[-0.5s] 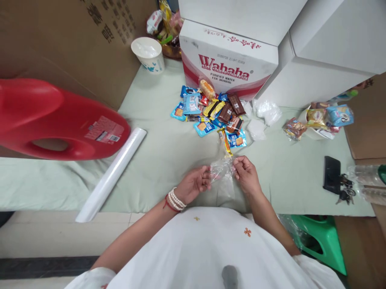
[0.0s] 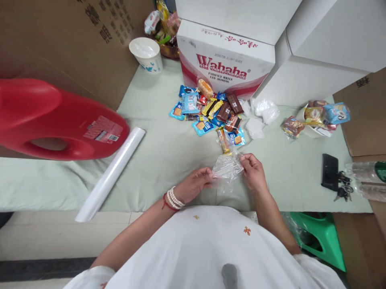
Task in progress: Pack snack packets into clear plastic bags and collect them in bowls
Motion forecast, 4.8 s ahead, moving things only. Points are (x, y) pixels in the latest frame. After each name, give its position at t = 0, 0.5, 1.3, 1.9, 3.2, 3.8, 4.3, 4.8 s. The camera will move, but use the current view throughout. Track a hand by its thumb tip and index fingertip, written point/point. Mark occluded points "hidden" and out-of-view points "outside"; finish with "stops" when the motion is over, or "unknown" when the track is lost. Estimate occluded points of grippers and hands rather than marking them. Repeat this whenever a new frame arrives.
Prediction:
clear plastic bag: (227, 168) (228, 170) (251, 172) (235, 164) (229, 167) (224, 170) (211, 166) (215, 177)
left hand: (215, 175)/(209, 179) (214, 184)/(217, 176) (228, 200)/(218, 189) (233, 174)/(231, 180) (223, 163)/(216, 161) (218, 164)/(215, 172) (198, 166)/(188, 149) (188, 154)/(191, 159)
right hand: (241, 157)/(242, 161) (243, 154)/(245, 159) (242, 157)/(242, 160) (236, 160)/(235, 161) (237, 182)/(238, 185) (229, 169)/(228, 162) (226, 163)/(225, 164) (246, 167)/(242, 162)

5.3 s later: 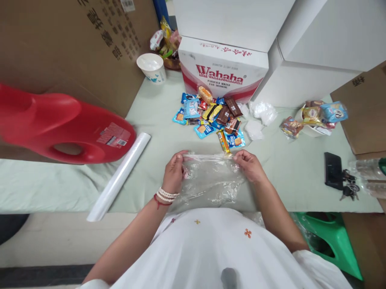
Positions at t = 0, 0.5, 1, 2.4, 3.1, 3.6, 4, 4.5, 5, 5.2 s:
clear plastic bag: (211, 178) (211, 178) (208, 172) (207, 175) (208, 175) (208, 177) (203, 177) (192, 178) (195, 164) (192, 163)
brown cocoa snack packets: (229, 111) (229, 111) (229, 111) (229, 111) (225, 112) (211, 148) (233, 159) (201, 173) (201, 169) (201, 169)
red-brown snack packet: (232, 125) (232, 125) (232, 125) (240, 123) (243, 128) (245, 132) stops
left hand: (182, 153)/(188, 152) (197, 153)/(193, 145) (184, 143)/(184, 145) (190, 175)/(192, 162) (189, 175)/(192, 162) (191, 175)/(194, 161) (188, 175)/(190, 160) (179, 214)/(180, 192) (170, 164)/(170, 163) (155, 160)/(155, 154)
right hand: (233, 158)/(235, 160) (230, 159)/(233, 160) (232, 150)/(233, 152) (241, 119)/(242, 118) (221, 114)/(229, 118) (210, 160)/(206, 143) (232, 170)/(232, 154) (208, 198)/(202, 172) (222, 162)/(222, 162) (224, 156)/(225, 150)

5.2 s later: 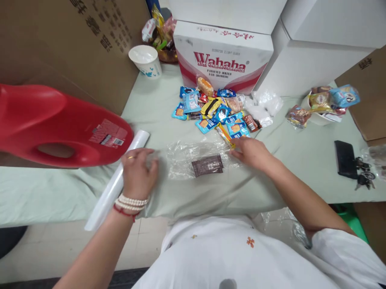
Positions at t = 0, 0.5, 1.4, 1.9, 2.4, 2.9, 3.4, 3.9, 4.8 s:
clear plastic bag: (196, 159) (203, 158) (200, 167) (212, 163) (214, 163) (201, 163) (202, 162) (203, 165) (262, 168)
brown cocoa snack packets: (207, 165) (211, 163) (206, 165) (208, 163) (209, 163) (202, 163) (202, 162) (202, 166) (261, 170)
left hand: (156, 159)/(156, 152) (201, 170)/(210, 163) (172, 154)/(169, 152) (206, 177)/(209, 167) (203, 177)/(209, 166) (191, 181)/(197, 164) (175, 165)/(178, 160) (205, 167)/(201, 154) (160, 64)/(152, 65)
right hand: (230, 150)/(230, 143) (210, 139)/(209, 140) (219, 175)/(203, 172) (219, 176)/(206, 174) (229, 157)/(228, 157) (194, 172)/(193, 165) (195, 173)/(194, 165) (206, 157)/(199, 160) (271, 166)/(267, 160)

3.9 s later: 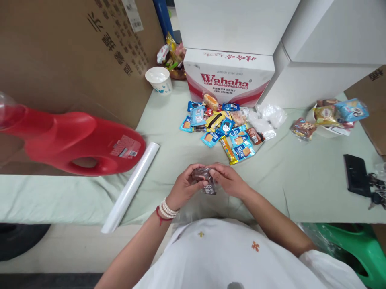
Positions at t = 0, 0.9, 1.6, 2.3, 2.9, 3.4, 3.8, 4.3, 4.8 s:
clear plastic bag: (205, 179) (264, 182) (257, 176) (260, 176) (260, 176) (260, 187) (263, 186) (271, 187) (267, 185)
brown cocoa snack packets: (205, 179) (264, 182) (256, 176) (259, 177) (260, 176) (260, 187) (263, 186) (271, 187) (267, 185)
white paper cup with blue print: (159, 79) (160, 77) (267, 101) (263, 86) (268, 119) (274, 158) (306, 148) (304, 160) outside
left hand: (208, 180)/(204, 167) (171, 83)/(164, 85) (255, 97)/(249, 101) (256, 88)/(250, 92) unknown
right hand: (209, 171)/(202, 173) (273, 180)/(270, 172) (259, 178)/(260, 166) (261, 180)/(261, 167) (260, 180)/(261, 167) (263, 182)/(259, 169) (262, 188)/(263, 173) (300, 178)/(293, 169) outside

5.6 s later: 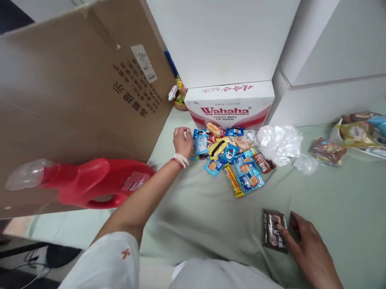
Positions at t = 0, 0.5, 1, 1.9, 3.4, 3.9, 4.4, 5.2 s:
clear plastic bag: (274, 230) (270, 230) (275, 234) (276, 238) (280, 211) (287, 216) stops
brown cocoa snack packets: (274, 230) (270, 230) (275, 234) (276, 238) (280, 211) (287, 216) stops
pink translucent bowl: (180, 104) (178, 117) (175, 132) (215, 128) (296, 217) stops
bagged orange-brown snack packets: (327, 151) (327, 151) (327, 151) (327, 151) (327, 151) (327, 151) (311, 167) (282, 195)
right hand: (282, 227)/(288, 216) (269, 229)/(275, 220) (269, 232)/(271, 222) (277, 233)/(271, 217) (279, 251)/(279, 231) outside/(364, 186) unknown

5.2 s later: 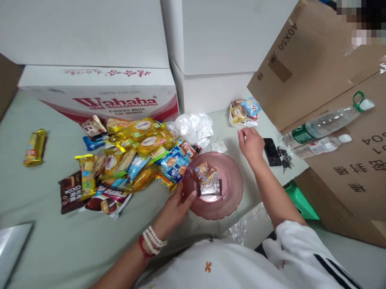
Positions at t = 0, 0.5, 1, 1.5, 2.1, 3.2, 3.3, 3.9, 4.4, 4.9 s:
clear plastic bag: (210, 189) (210, 189) (210, 189) (233, 166) (228, 125) hidden hidden hidden hidden hidden
brown cocoa snack packets: (210, 189) (210, 189) (210, 189) (234, 167) (230, 127) stops
pink translucent bowl: (212, 185) (212, 188) (212, 188) (241, 162) (233, 120) stops
bagged orange-brown snack packets: (205, 173) (205, 173) (205, 173) (227, 151) (225, 119) stops
white bowl of bagged snacks: (244, 113) (249, 111) (252, 97) stops
clear plastic bag: (219, 147) (219, 147) (219, 147) (219, 148) (219, 149) (183, 195) (181, 200) (177, 200) (178, 201) (168, 200)
left hand: (195, 191)/(190, 173) (192, 196)/(183, 188) (194, 197)/(187, 183) (220, 173)/(215, 164) (223, 144)/(221, 147) (180, 206)/(183, 204) (177, 209)/(180, 208) (166, 212)/(172, 213) (159, 220)/(163, 223) (137, 227)/(141, 229)
right hand: (238, 134)/(239, 135) (251, 123)/(253, 123) (251, 110)/(255, 107) (264, 134)/(264, 132) (262, 172)/(261, 170) (184, 206)/(183, 202) (181, 205)/(182, 203) (180, 201)/(185, 201) (187, 196)/(192, 195) (211, 171)/(217, 165)

